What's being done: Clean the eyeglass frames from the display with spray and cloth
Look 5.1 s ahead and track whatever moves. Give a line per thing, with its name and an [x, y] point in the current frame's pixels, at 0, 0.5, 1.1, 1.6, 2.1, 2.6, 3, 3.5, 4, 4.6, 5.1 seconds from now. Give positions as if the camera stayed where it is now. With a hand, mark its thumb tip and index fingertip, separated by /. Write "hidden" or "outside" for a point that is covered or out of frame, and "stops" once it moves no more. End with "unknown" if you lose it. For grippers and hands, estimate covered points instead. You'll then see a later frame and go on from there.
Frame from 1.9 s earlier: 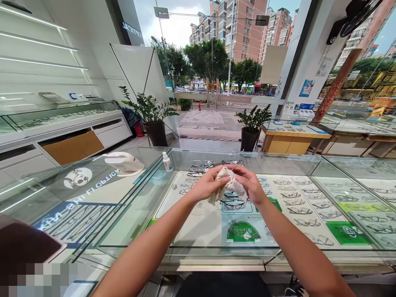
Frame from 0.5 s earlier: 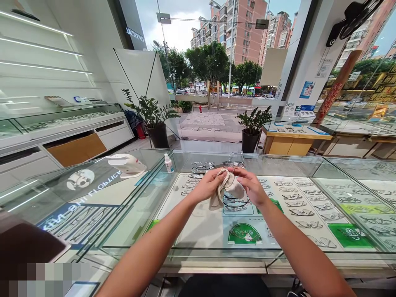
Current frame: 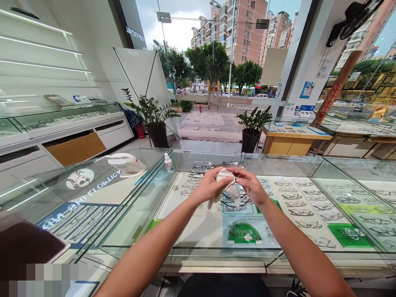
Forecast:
cream cleaning cloth: [226, 185] [224, 187] [224, 187] [228, 183] [226, 184] [227, 184] [226, 186] [230, 183] [227, 185] [224, 180] [179, 170]
left hand: [233, 179]/[234, 174] [228, 173]/[235, 173] [229, 172]/[234, 175] [234, 182]/[235, 175] [231, 176]/[233, 176] [232, 177]/[233, 176] [229, 173]/[236, 173] [234, 183]/[237, 175] [232, 177]/[235, 176] [221, 165]/[219, 175] [178, 147]/[182, 151]
right hand: [235, 179]/[228, 170] [236, 178]/[229, 171] [234, 181]/[228, 173] [236, 178]/[229, 170] [235, 179]/[228, 170] [235, 180]/[227, 170] [235, 179]/[229, 172] [238, 176]/[231, 171] [236, 179]/[229, 172] [242, 169]/[236, 167] [245, 167]/[240, 165]

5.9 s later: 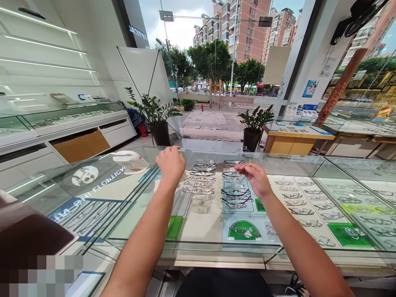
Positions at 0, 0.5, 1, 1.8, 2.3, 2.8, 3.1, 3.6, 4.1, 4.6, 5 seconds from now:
left hand: [182, 154]/[180, 149] [230, 176]/[228, 154] [231, 176]/[228, 159] [224, 165]/[210, 156] [225, 166]/[212, 158] stops
right hand: [245, 167]/[241, 170] [240, 172]/[238, 178] [239, 173]/[237, 177] [239, 171]/[248, 158] [240, 170]/[248, 161] [238, 170]/[246, 160] [239, 170]/[247, 160] stops

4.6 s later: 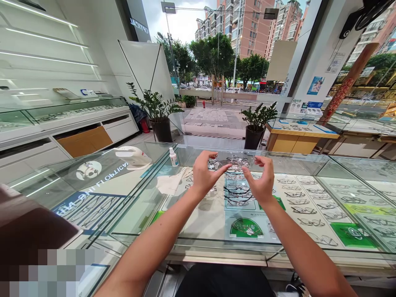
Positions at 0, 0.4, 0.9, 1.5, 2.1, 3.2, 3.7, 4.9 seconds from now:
left hand: [231, 165]/[218, 156] [231, 166]/[217, 156] [231, 166]/[217, 156] [230, 166]/[216, 156] [229, 165]/[217, 152] [229, 164]/[220, 151] [234, 172]/[230, 157] [239, 173]/[239, 174]
right hand: [244, 168]/[255, 158] [243, 169]/[254, 158] [244, 169]/[255, 158] [243, 169]/[252, 158] [256, 164]/[255, 159] [254, 160]/[254, 159] [243, 167]/[241, 166] [239, 169]/[237, 170]

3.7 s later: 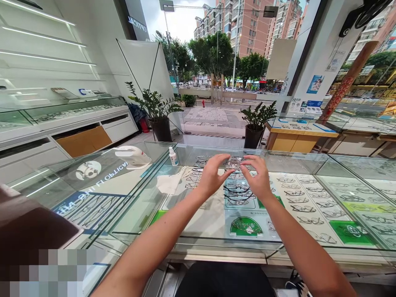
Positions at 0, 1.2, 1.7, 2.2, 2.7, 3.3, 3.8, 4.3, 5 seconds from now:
thin metal-rimmed eyeglasses: [234, 163] [235, 165] [232, 163] [236, 175] [239, 177] [240, 173] [240, 169] stops
left hand: [234, 171]/[230, 156] [239, 172]/[239, 173] [230, 166]/[229, 170] [236, 174]/[236, 175] [240, 179]/[239, 181] [240, 176]/[240, 177] [239, 175]/[238, 174] [240, 175]/[238, 175] [239, 180]/[238, 179]
right hand: [243, 166]/[240, 166] [238, 169]/[236, 169] [243, 166]/[243, 175] [261, 155]/[262, 168] [260, 156]/[261, 168] stops

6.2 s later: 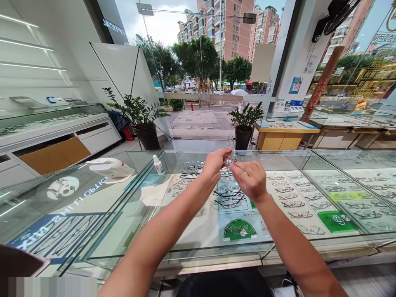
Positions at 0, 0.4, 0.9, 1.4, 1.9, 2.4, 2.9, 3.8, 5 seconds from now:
thin metal-rimmed eyeglasses: [230, 152] [234, 138] [211, 129] [211, 127] [210, 128] [226, 130] [231, 150] [232, 176] [230, 172]
left hand: [233, 147]/[232, 151] [232, 144]/[221, 122] [205, 147]/[193, 117] [202, 141]/[190, 109] [204, 139]/[194, 117] [210, 131]/[210, 135] [230, 145]/[226, 152] [228, 181]/[229, 183] [227, 175]/[226, 178]
right hand: [235, 170]/[230, 167] [263, 143]/[264, 140] [261, 124]/[257, 122] [254, 127]/[256, 123] [252, 126]/[254, 122] [245, 145]/[241, 139] [232, 172]/[231, 169] [258, 158]/[260, 167] [256, 159]/[259, 168]

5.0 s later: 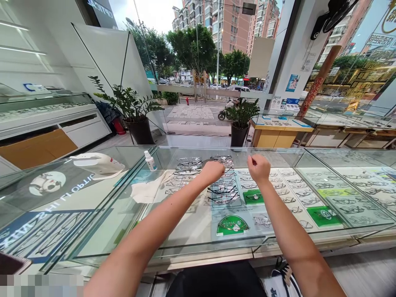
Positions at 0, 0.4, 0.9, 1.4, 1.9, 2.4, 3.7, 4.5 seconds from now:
thin metal-rimmed eyeglasses: [225, 169] [233, 157] [198, 156] [208, 159] [208, 160] [212, 160] [199, 157] [208, 161]
left hand: [222, 172]/[220, 175] [229, 159]/[227, 162] [198, 156]/[197, 159] [207, 164]/[206, 167] [208, 164]/[207, 166] [208, 165]/[206, 167] [197, 158]/[197, 159] [208, 166]/[207, 168]
right hand: [250, 157]/[253, 166] [253, 157]/[256, 166] [210, 161]/[210, 165] [208, 168]/[210, 169] [211, 166]/[213, 168] [230, 155]/[232, 148] [221, 164]/[221, 166] [206, 172]/[204, 164]

